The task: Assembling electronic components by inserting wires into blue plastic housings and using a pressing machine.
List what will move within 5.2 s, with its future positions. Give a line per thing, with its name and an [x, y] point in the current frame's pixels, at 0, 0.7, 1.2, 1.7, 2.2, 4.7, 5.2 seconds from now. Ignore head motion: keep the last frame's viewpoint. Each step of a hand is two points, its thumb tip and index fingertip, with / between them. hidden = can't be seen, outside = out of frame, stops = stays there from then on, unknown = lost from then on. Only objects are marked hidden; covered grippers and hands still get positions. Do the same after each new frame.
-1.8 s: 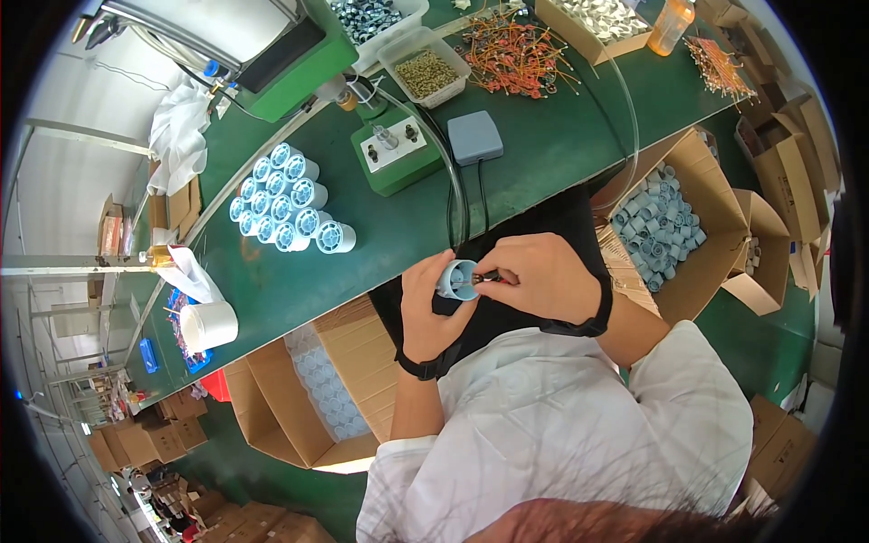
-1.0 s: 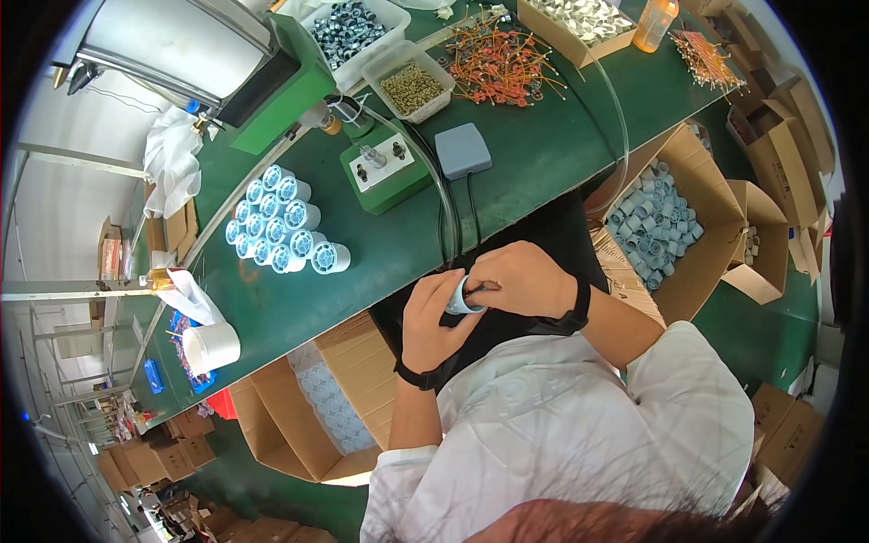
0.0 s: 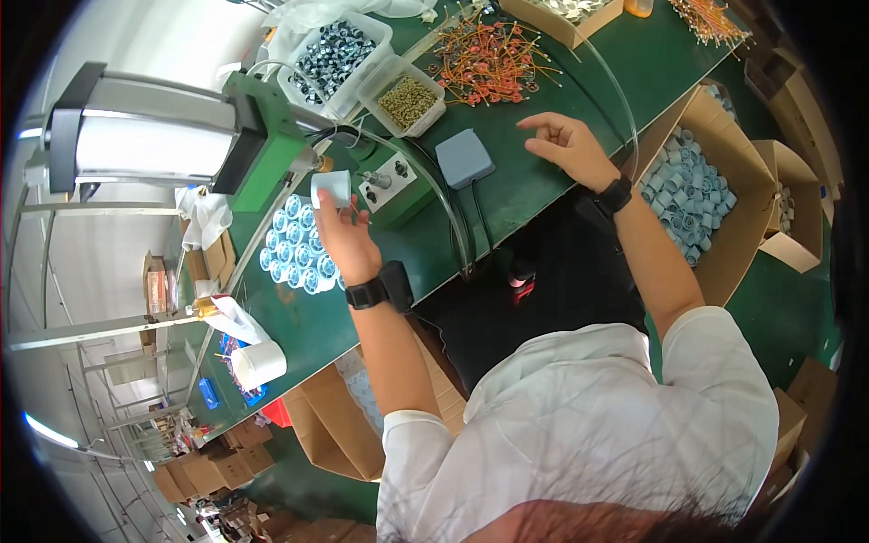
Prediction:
light blue plastic housing: [331, 189] [348, 169] [355, 174] stops
left hand: [324, 193]/[327, 185] [353, 172]/[330, 168] [383, 185]/[341, 183] [405, 249]/[406, 247] [412, 250]/[409, 250] unknown
right hand: [529, 144]/[523, 132] [526, 150]/[520, 141] [527, 147]/[524, 140] [453, 134]/[439, 129] [447, 154]/[438, 140] [472, 125]/[453, 124] [464, 116]/[448, 125]

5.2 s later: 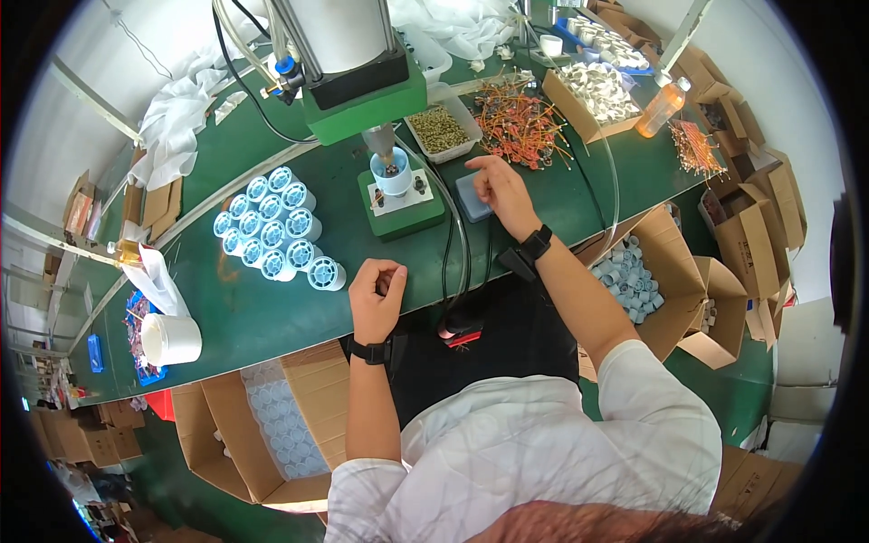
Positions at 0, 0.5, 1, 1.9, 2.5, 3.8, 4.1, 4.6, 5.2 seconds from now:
right hand: [493, 163]/[471, 165] [462, 139]/[457, 138] [448, 138]/[458, 128] [447, 140]/[462, 121] [452, 138]/[467, 125] [398, 161]/[417, 148] [408, 160]/[425, 153] [484, 169]/[463, 171] [476, 166]/[457, 166]

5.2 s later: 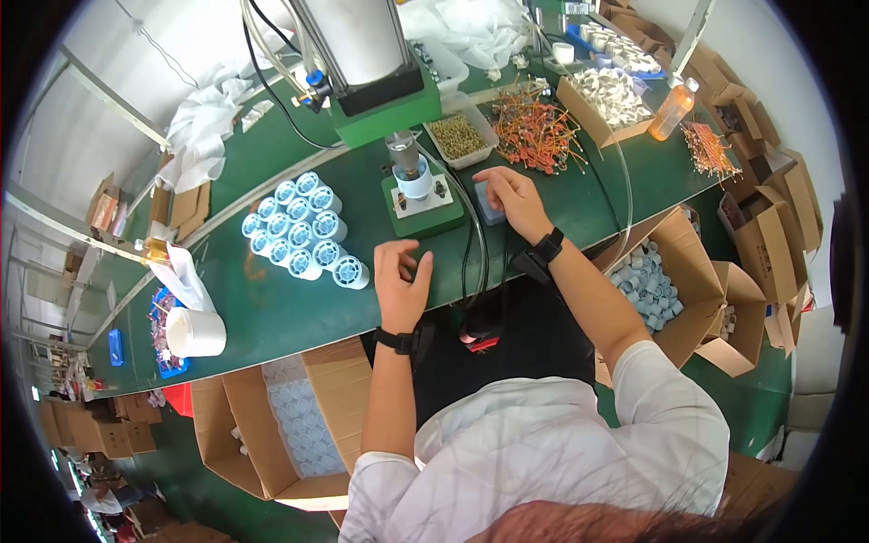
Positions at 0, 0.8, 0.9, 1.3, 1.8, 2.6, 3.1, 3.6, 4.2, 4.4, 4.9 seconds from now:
light blue plastic housing: [413, 178] [306, 368] [255, 435] [338, 538] hidden hidden hidden hidden hidden hidden hidden
light blue plastic housing: [350, 273] [350, 273] [350, 273] [350, 273] [350, 273] [347, 276] [353, 313] [448, 321] [448, 318] [441, 322] [434, 319]
orange wire with metal contact: hidden hidden hidden hidden hidden [546, 208] [542, 206] [514, 255] [486, 280] [483, 278] [481, 319]
left hand: [428, 253]/[413, 246] [306, 387]/[287, 347] [258, 441]/[241, 425] [334, 523]/[340, 541] [368, 519]/[374, 527] [362, 283]/[324, 284] [368, 317]/[347, 294] [464, 330]/[454, 288] [471, 333]/[453, 276] [470, 329]/[444, 284] [451, 323]/[426, 299]
right hand: [493, 172]/[476, 173] [565, 169]/[570, 140] [561, 166]/[558, 139] [581, 155]/[570, 131] [600, 143]/[595, 128] [566, 210]/[562, 193] [561, 213]/[555, 200] [538, 264]/[532, 244] [510, 287]/[506, 270] [514, 283]/[512, 263] [511, 322]/[510, 305]

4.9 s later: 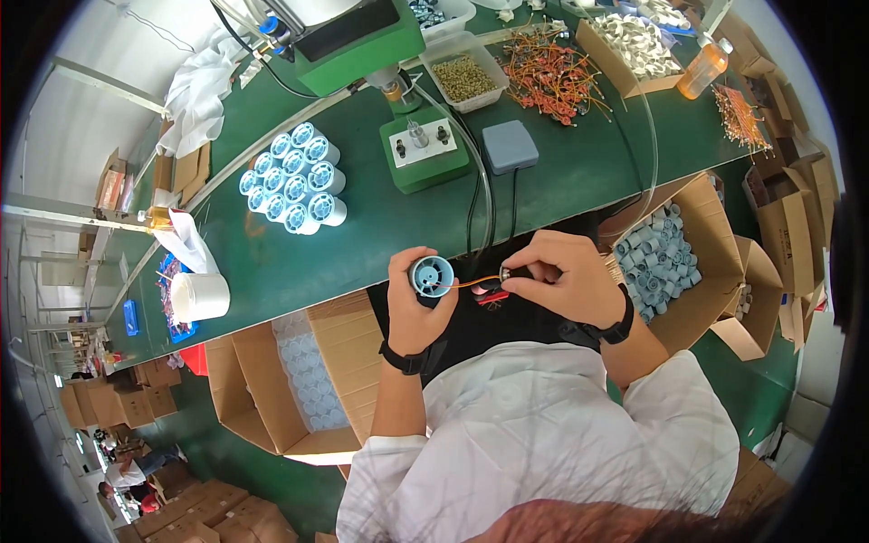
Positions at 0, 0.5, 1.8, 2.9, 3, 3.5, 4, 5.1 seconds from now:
light blue plastic housing: [432, 277] [449, 280] [474, 297] [386, 115] [387, 114] [402, 114] [411, 122] [411, 122]
left hand: [452, 280]/[425, 254] [458, 288]/[444, 256] [490, 292]/[477, 272] [366, 115]/[374, 122] [367, 116]/[374, 122] [414, 128]/[374, 108] [403, 192]/[384, 176] [400, 213]/[396, 213]
right hand: [514, 284]/[514, 266] [501, 293]/[504, 276] [479, 299]/[481, 290] [552, 154]/[550, 159] [551, 155]/[549, 160] [550, 161]/[551, 165] [555, 142]/[547, 134] [479, 91]/[479, 77]

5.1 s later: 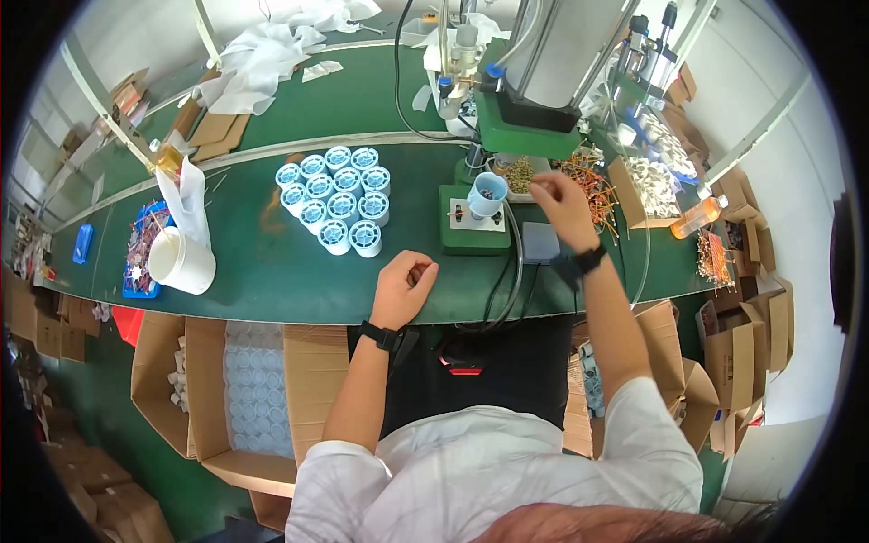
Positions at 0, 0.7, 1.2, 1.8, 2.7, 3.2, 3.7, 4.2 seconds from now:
right hand: [532, 189]/[534, 178] [511, 184]/[520, 176] [515, 188]/[525, 183] [515, 173]/[520, 172] [495, 185]/[499, 181] [485, 194]/[505, 180] [483, 189]/[500, 182] [534, 209]/[526, 210]

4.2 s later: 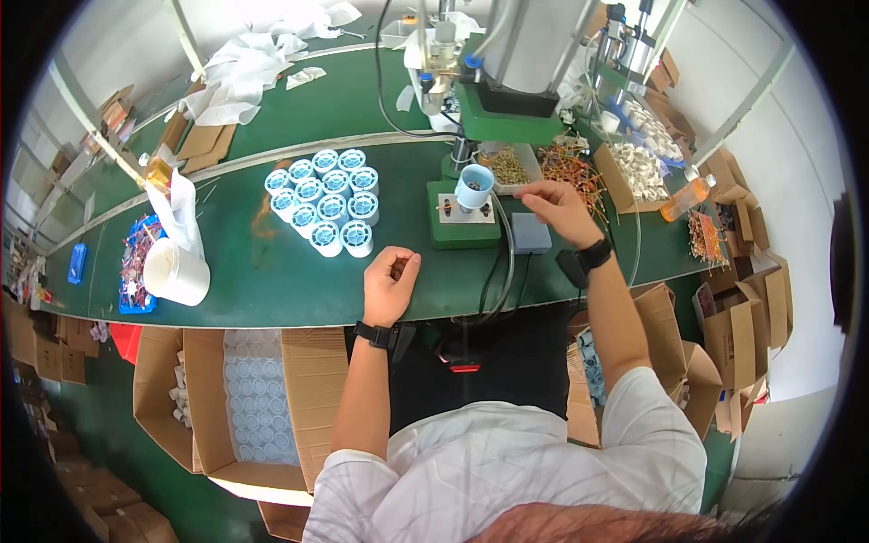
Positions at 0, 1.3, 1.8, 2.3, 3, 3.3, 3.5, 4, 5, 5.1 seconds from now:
light blue plastic housing: [472, 187] [463, 183] [371, 290] hidden hidden hidden hidden hidden hidden hidden
left hand: [416, 258]/[412, 261] [483, 203]/[455, 166] [388, 293]/[351, 277] [264, 524]/[283, 534] [405, 477]/[445, 479] [527, 384]/[555, 390] [642, 316]/[655, 331] [540, 295]/[551, 300] [382, 305]/[374, 295] [369, 304]/[360, 293]
right hand: [524, 199]/[517, 200] [549, 181]/[513, 157] [589, 213]/[577, 190] [602, 216]/[583, 204] [596, 217]/[584, 207] [596, 225]/[586, 219] [596, 222]/[579, 218] [596, 215]/[576, 213] [580, 225]/[566, 223] [582, 225]/[567, 224]

